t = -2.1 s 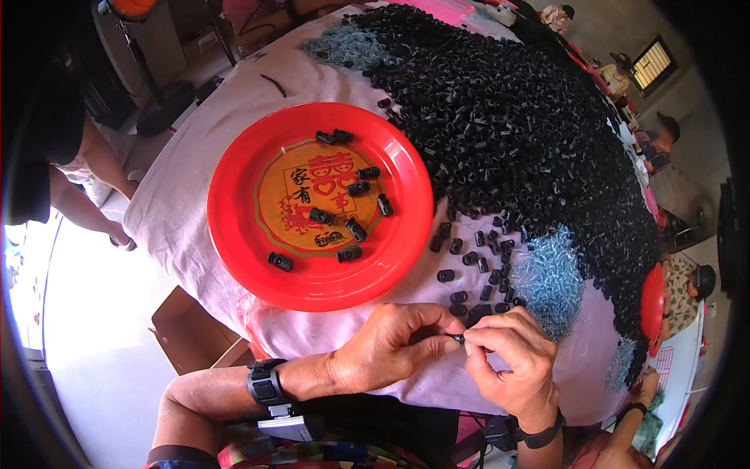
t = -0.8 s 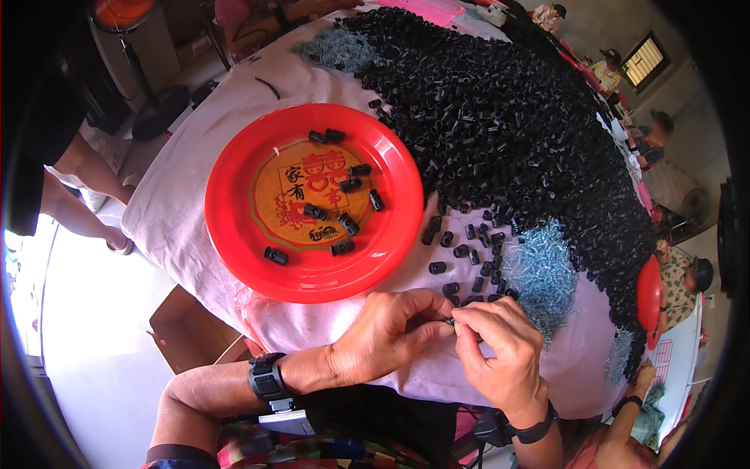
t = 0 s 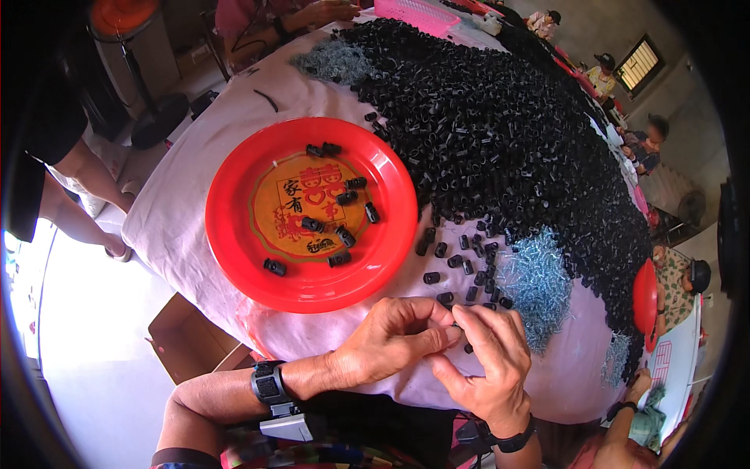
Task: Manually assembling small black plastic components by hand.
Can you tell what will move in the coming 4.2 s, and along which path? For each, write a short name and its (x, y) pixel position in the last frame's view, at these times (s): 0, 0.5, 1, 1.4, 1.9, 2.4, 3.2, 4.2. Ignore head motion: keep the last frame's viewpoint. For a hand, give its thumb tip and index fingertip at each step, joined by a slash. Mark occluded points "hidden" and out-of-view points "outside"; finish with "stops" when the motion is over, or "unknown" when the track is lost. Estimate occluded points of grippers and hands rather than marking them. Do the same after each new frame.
black plastic cord lock: (456, 329) (454, 329) (452, 329) (464, 324) (448, 302) (375, 217) (356, 217) (356, 217)
left hand: (452, 333)/(455, 334) (448, 322)/(460, 324) (444, 331)/(452, 344) (437, 305)/(454, 326) (444, 357)/(446, 358) (440, 363)/(454, 352) (425, 356)/(425, 352) (422, 357)/(423, 353)
right hand: (446, 349)/(458, 305) (437, 339)/(448, 300) (443, 336)/(451, 303) (448, 323)/(462, 301) (433, 313)/(444, 284) (379, 254)/(371, 202) (478, 253)/(476, 247) (496, 275)/(497, 264)

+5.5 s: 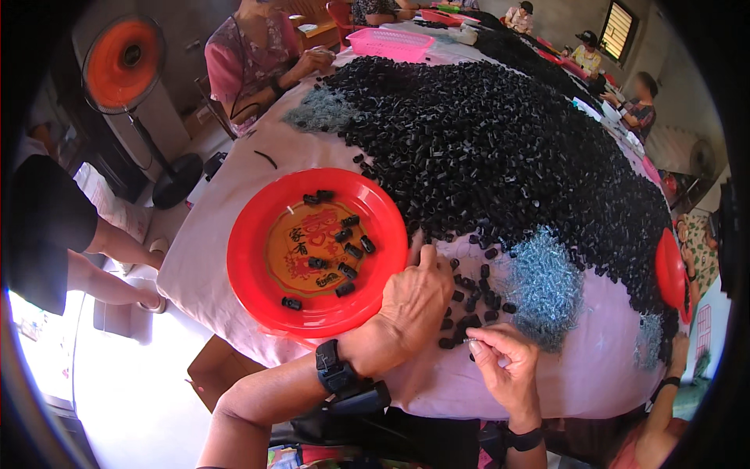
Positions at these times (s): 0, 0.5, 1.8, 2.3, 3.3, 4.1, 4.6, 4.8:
black plastic cord lock: hidden hidden (453, 345) (438, 342) (438, 340) (442, 345) (444, 352) (443, 354)
left hand: (425, 290)/(440, 262) (450, 326)/(458, 311) (444, 342)/(463, 345) (431, 340)/(441, 347) (425, 340)/(445, 340) (437, 347)/(450, 339) (441, 356)/(450, 349) (441, 359)/(447, 355)
right hand: (471, 344)/(470, 332) (471, 352)/(476, 336) (469, 351)/(455, 327) (485, 286)/(481, 276) (455, 348)/(448, 329) (460, 347)/(454, 331) (459, 353)/(454, 339) (459, 356)/(454, 343)

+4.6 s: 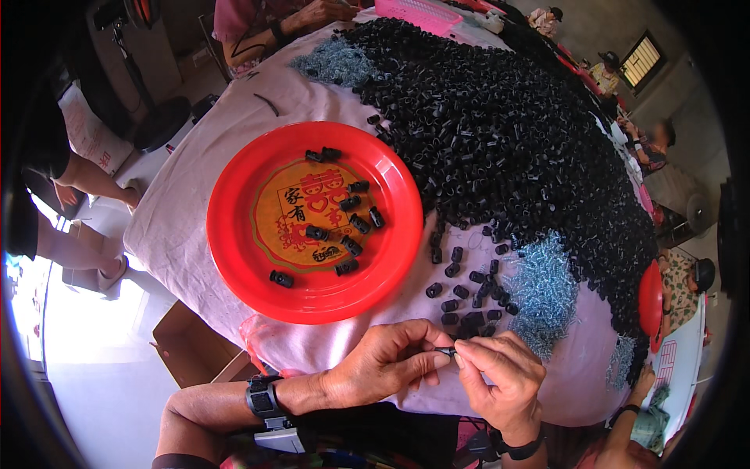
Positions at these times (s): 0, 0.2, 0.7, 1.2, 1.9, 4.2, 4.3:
black plastic cord lock: (445, 352) (444, 354) (449, 356) (446, 360) (454, 344) (474, 356) (475, 355)
left hand: (442, 356)/(449, 348) (441, 359)/(446, 354) (445, 359)/(452, 357) (439, 367)/(443, 359) (449, 346)/(452, 346) (434, 339)/(455, 354) (434, 339)/(455, 354)
right hand: (462, 355)/(462, 341) (461, 358)/(461, 345) (469, 360)/(465, 346) (461, 362)/(460, 350) (448, 363)/(462, 333) (457, 355)/(478, 328) (457, 354)/(480, 326)

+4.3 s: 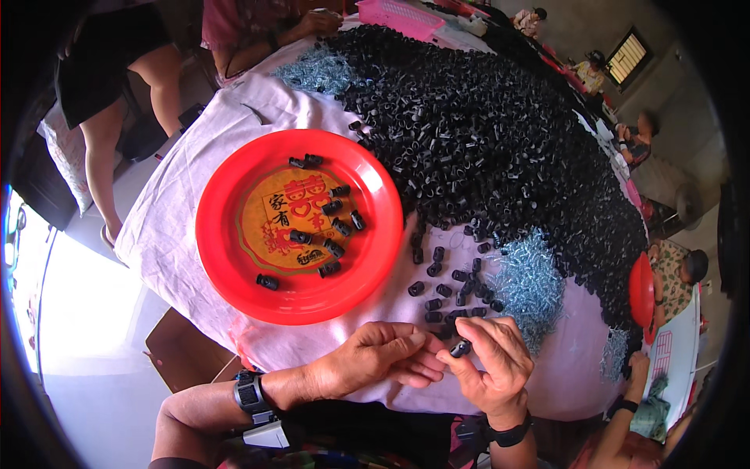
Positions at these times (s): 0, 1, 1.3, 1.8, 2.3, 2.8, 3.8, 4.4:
black plastic cord lock: (459, 348) (272, 240) stops
left hand: (419, 334)/(441, 349) (422, 368)/(436, 354) (390, 336)/(388, 328) (385, 337)/(385, 331) (389, 343)/(389, 330) (393, 357)/(402, 340) (444, 334)/(444, 314) (445, 310)/(432, 322)
right hand: (442, 348)/(463, 320) (403, 240)/(390, 184) (484, 265)/(481, 259) (449, 239)/(443, 221) (503, 266)/(503, 256) (504, 291)/(504, 282) (473, 323)/(470, 310) (495, 297)/(500, 283)

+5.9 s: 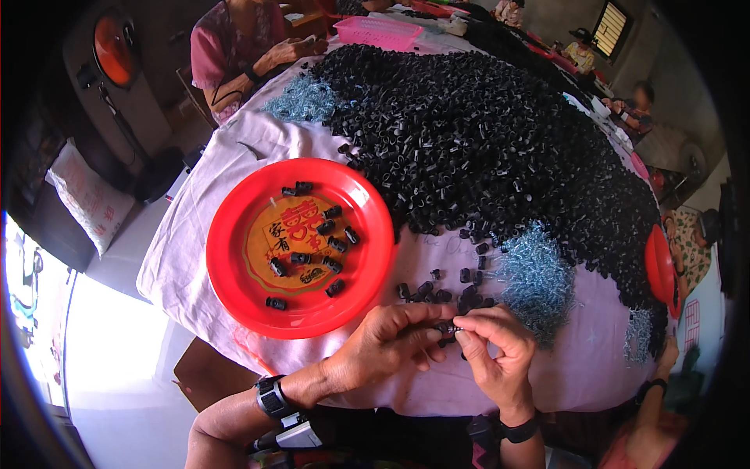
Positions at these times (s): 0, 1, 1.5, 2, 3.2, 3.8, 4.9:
black plastic cord lock: (445, 328) (442, 337) (444, 334) (440, 332) (442, 338) (442, 346) (446, 330)
left hand: (439, 334)/(453, 319) (438, 339)/(450, 333) (439, 337)/(451, 335) (437, 337)/(445, 332) (437, 344)/(442, 334) (438, 352)/(437, 342) (438, 336)/(443, 333)
right hand: (458, 333)/(458, 320) (460, 342)/(440, 319) (479, 309)/(470, 289) (448, 283)/(442, 269) (458, 341)/(453, 326) (456, 352)/(452, 336) (436, 347)/(438, 306)

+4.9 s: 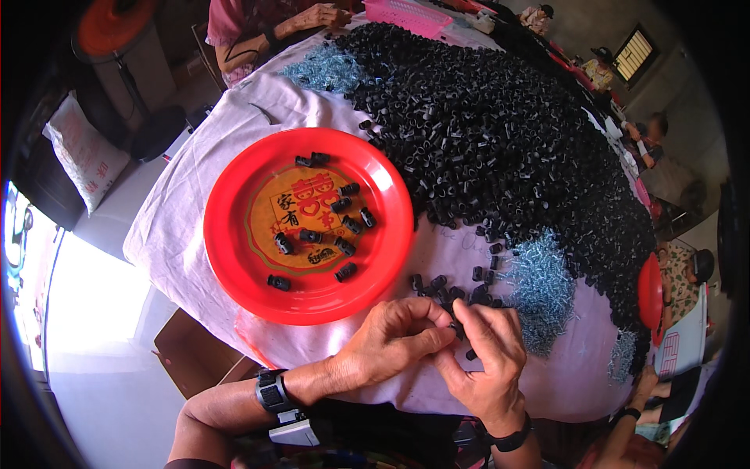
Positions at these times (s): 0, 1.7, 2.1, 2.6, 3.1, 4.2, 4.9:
black plastic cord lock: (456, 328) (472, 342) (460, 342) (464, 332) (416, 268) (286, 267) (286, 267)
left hand: (448, 334)/(451, 331) (441, 331)/(452, 344) (440, 336)/(455, 339) (433, 319)/(452, 333) (442, 379)/(449, 375) (413, 358)/(425, 345) (437, 335)/(459, 298)
right hand: (443, 344)/(454, 303) (455, 341)/(475, 316) (440, 343)/(456, 313) (448, 334)/(465, 305) (416, 285)/(407, 229) (492, 331)/(491, 318) (494, 320)/(494, 309)

